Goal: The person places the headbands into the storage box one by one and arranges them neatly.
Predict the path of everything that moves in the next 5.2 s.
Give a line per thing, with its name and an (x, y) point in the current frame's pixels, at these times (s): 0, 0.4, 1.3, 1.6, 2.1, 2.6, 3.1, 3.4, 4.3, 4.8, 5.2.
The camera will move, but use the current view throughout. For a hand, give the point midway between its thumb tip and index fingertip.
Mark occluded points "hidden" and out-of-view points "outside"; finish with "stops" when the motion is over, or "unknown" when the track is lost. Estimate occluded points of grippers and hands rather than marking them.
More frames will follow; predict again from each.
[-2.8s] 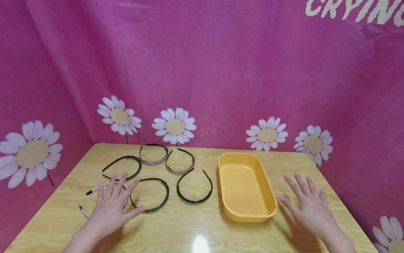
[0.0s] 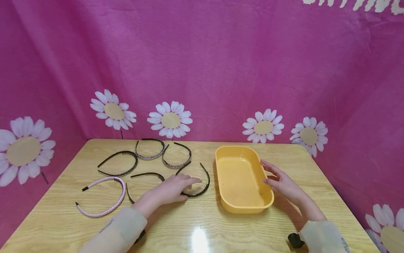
black beaded headband: (193, 180) (193, 180) (195, 175) (197, 170) (203, 161) (212, 154) (224, 153) (230, 156) (240, 169) (239, 171) (237, 172)
left hand: (198, 187) (193, 192) (195, 185) (196, 180) (202, 172) (211, 166) (224, 165) (229, 169) (240, 179) stops

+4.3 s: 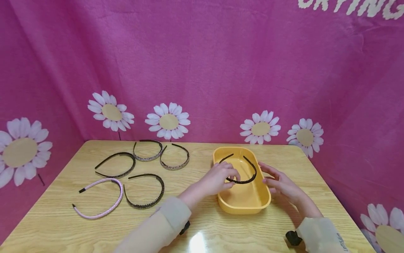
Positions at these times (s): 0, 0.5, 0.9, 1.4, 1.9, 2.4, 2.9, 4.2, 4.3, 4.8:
black beaded headband: (237, 169) (237, 172) (235, 173) (234, 175) stops
left hand: (238, 180) (239, 182) (238, 183) (238, 185) (239, 189) (241, 185) (239, 180) (209, 182) (206, 182) (186, 184)

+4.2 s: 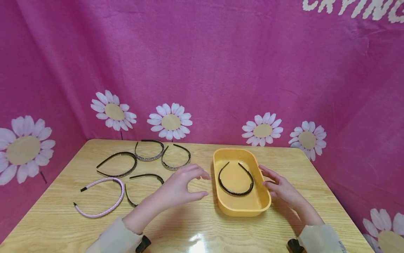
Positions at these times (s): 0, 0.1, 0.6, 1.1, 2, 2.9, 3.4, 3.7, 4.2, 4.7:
dark toothed rhinestone headband: (145, 190) (145, 190) (145, 190) (145, 190) (145, 190) (147, 190) (149, 188) (151, 186) (154, 183) (157, 175)
left hand: (211, 183) (207, 183) (187, 184) (171, 190) (157, 201) (157, 200) (158, 196) (158, 194) (158, 190) (161, 184)

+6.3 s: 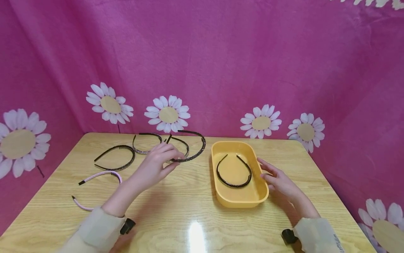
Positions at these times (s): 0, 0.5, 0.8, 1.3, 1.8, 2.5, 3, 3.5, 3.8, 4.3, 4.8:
dark toothed rhinestone headband: (187, 146) (201, 142) (209, 141) (221, 145) (231, 152) (232, 159) (235, 163) (235, 166) (237, 166) (237, 167) (236, 170)
left hand: (185, 160) (198, 157) (205, 155) (216, 160) (226, 166) (230, 172) (232, 175) (233, 177) (234, 178) stops

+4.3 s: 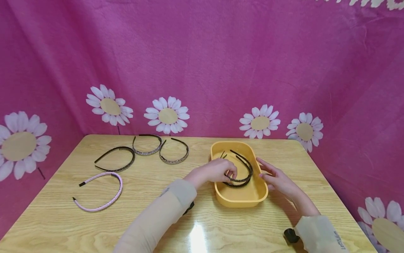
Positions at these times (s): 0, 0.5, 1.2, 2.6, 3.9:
left hand: (233, 179) (232, 180) (232, 179) (225, 168) (178, 168)

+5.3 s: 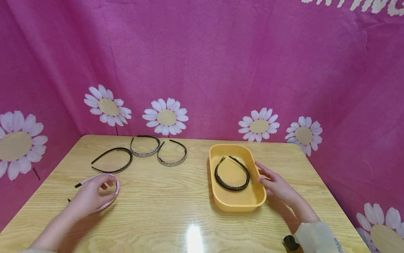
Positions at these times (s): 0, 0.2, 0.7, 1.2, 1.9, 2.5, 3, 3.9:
light pink headband: (96, 193) (96, 193) (96, 193) (97, 191) (99, 188) (102, 184) (109, 178) (127, 165)
left hand: (123, 185) (121, 189) (121, 195) (121, 197) (119, 194) (117, 187) (121, 181) (131, 169)

